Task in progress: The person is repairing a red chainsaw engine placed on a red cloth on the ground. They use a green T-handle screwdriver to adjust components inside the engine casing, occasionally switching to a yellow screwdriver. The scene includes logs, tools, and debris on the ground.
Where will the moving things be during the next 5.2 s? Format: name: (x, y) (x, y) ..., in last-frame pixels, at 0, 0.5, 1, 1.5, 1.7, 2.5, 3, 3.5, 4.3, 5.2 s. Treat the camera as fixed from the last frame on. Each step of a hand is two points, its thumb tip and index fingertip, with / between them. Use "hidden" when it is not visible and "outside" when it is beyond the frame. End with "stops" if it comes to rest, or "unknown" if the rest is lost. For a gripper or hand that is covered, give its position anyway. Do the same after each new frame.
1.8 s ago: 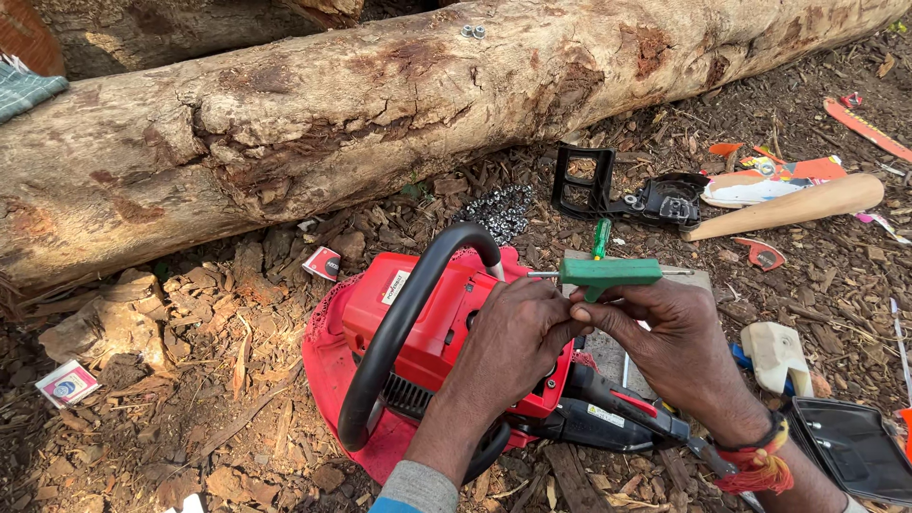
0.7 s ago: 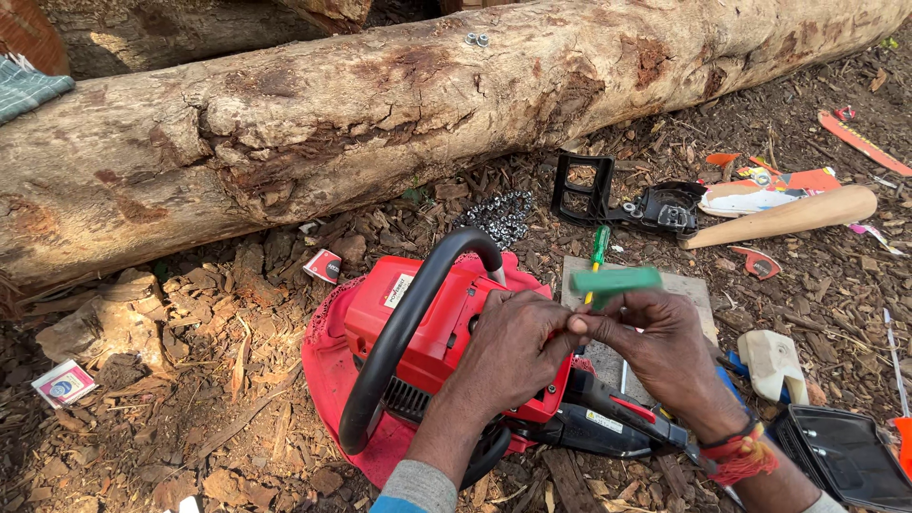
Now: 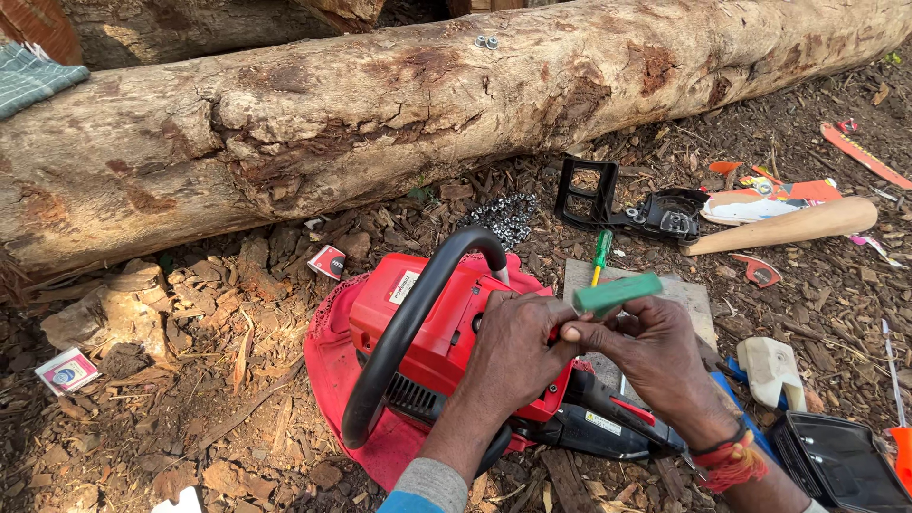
green T-handle screwdriver: (613, 296) (620, 289) (619, 289) (635, 291) (642, 291) (629, 285) (639, 282) (635, 285) stops
left hand: (587, 339)/(573, 341) (587, 343)/(581, 331) (590, 338)/(583, 337) (593, 338)/(589, 332) (605, 332)/(599, 320) (601, 332)/(598, 315) (601, 332)/(600, 315) (597, 334)/(599, 320) (604, 329)/(601, 312) (605, 336)/(597, 320)
right hand: (578, 334)/(580, 313) (582, 331)/(587, 313) (721, 222)/(681, 204) (503, 138)/(495, 49) (575, 167)/(554, 135) (616, 283)/(688, 281) (619, 257)/(685, 276) (615, 263)/(615, 253) (616, 265)/(680, 293) (609, 271)/(666, 286)

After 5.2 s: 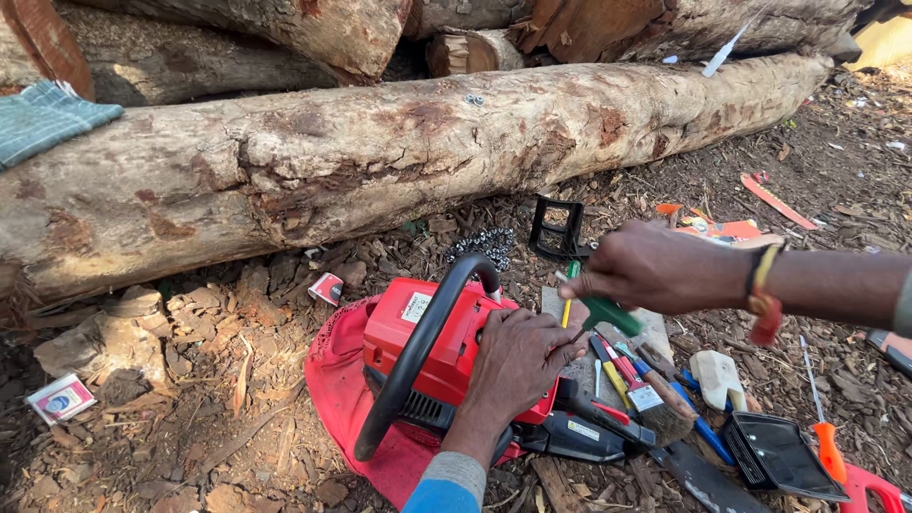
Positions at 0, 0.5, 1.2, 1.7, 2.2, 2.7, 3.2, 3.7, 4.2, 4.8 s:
right hand: (586, 292)/(630, 304) (575, 283)/(626, 311) (616, 299)/(581, 276) (603, 307)/(596, 287) (610, 317)/(614, 292) (598, 303)/(618, 302) (586, 286)/(634, 308) (585, 281)/(634, 307) (573, 279)/(604, 291) (601, 314)/(591, 291)

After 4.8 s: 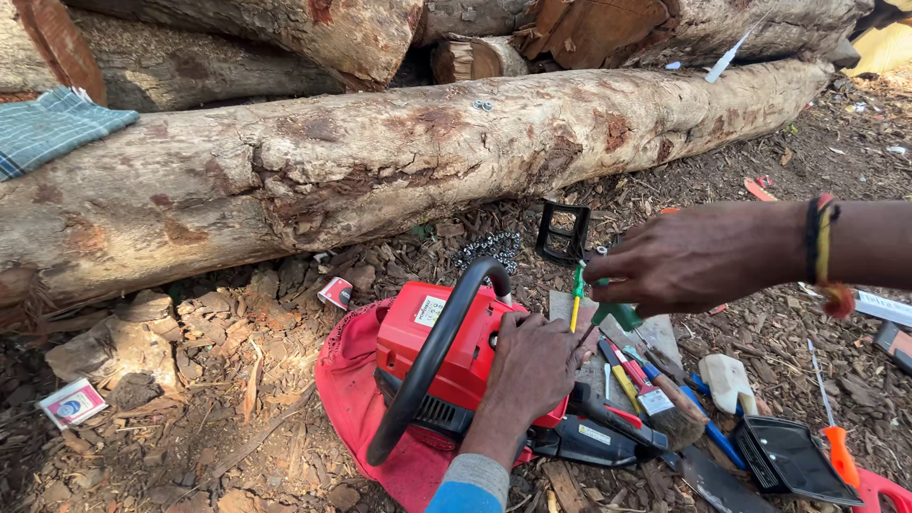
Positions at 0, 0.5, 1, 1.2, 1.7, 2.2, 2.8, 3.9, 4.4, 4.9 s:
green T-handle screwdriver: (614, 306) (617, 302) (616, 304) (613, 318) (618, 307) (600, 298) (619, 314) (589, 305) (602, 317) (596, 319)
left hand: (585, 355)/(578, 344) (587, 354)/(575, 346) (585, 357)/(572, 347) (589, 352)/(582, 334) (585, 356)/(575, 343) (586, 353)/(581, 338) (581, 362)/(575, 347) (572, 359)/(564, 353) stops
right hand: (614, 318)/(603, 295) (618, 308)/(587, 292) (640, 303)/(592, 287) (624, 327)/(623, 296) (642, 301)/(599, 289) (602, 319)/(583, 287) (648, 305)/(588, 324) (575, 330)/(556, 313) (558, 328)/(539, 317) (564, 295)/(558, 281)

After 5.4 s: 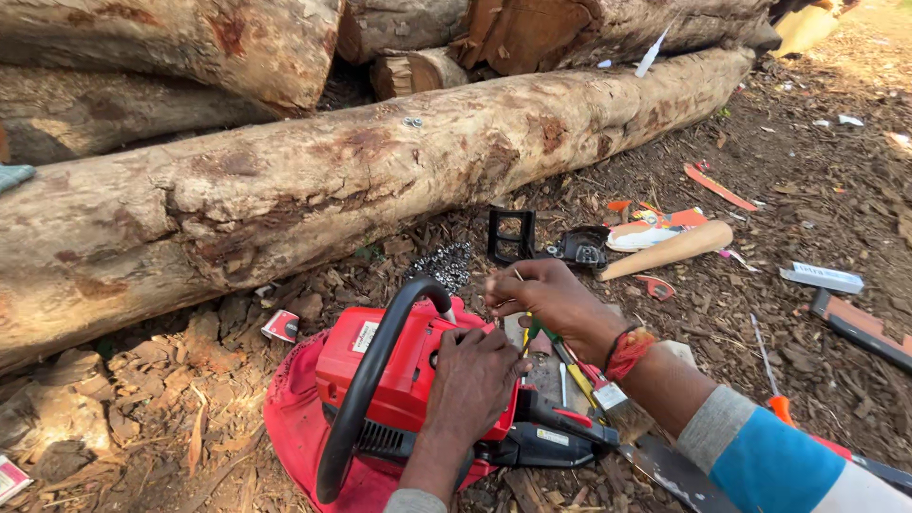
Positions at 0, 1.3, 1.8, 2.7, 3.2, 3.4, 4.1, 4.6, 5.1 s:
green T-handle screwdriver: (544, 329) (536, 318) (535, 336) (548, 319) (538, 313) (542, 323) (531, 334) (517, 344) (544, 328)
left hand: (529, 362)/(516, 358) (527, 395)/(514, 379) (536, 393)/(524, 379) (531, 386)/(528, 367) (526, 384)/(521, 372) (525, 388)/(520, 375) (544, 377)/(544, 364) (535, 378)/(531, 371) (534, 382)/(533, 369)
right hand: (494, 290)/(493, 293) (510, 343)/(512, 310) (524, 323)/(534, 316) (569, 354)/(582, 347) (582, 347)/(589, 336) (580, 360)/(589, 337) (541, 354)/(548, 336) (450, 259)/(437, 234) (552, 365)/(563, 352)

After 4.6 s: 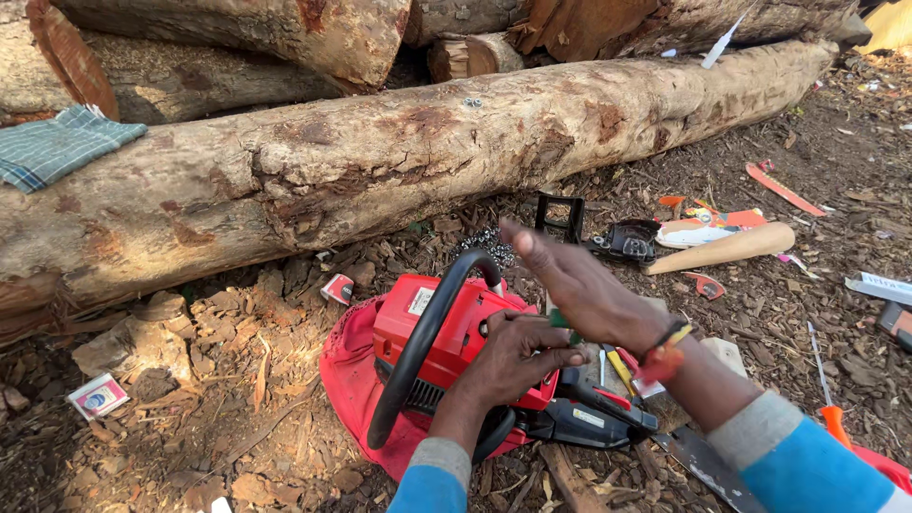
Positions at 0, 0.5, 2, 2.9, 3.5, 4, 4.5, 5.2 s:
green T-handle screwdriver: (563, 325) (593, 310) (594, 315) (594, 310) (582, 308) (604, 328) (601, 314) (587, 314)
right hand: (513, 230)/(498, 209) (603, 342)/(612, 334) (581, 311)/(598, 288) (588, 305)/(622, 307) (559, 169)/(568, 151) (578, 303)/(540, 294) (572, 292)/(620, 310) (589, 319)/(607, 305)

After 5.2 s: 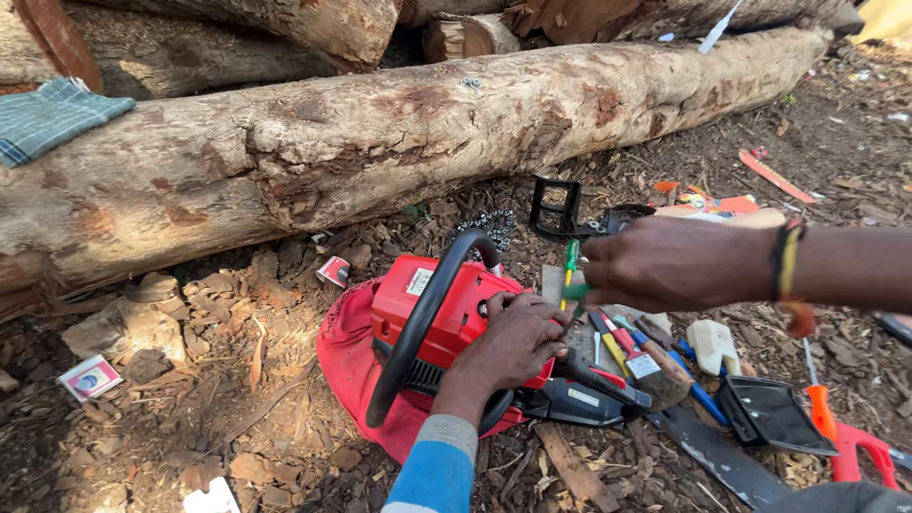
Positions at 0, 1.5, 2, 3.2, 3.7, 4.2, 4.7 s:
green T-handle screwdriver: (584, 295) (597, 294) (594, 289) (595, 301) (592, 291) (603, 297) (581, 288)
right hand: (587, 299)/(605, 286) (581, 271)/(618, 287) (590, 286)/(575, 263) (587, 282)/(616, 299) (613, 286)/(595, 265) (598, 300)/(612, 278) (575, 297)/(625, 294)

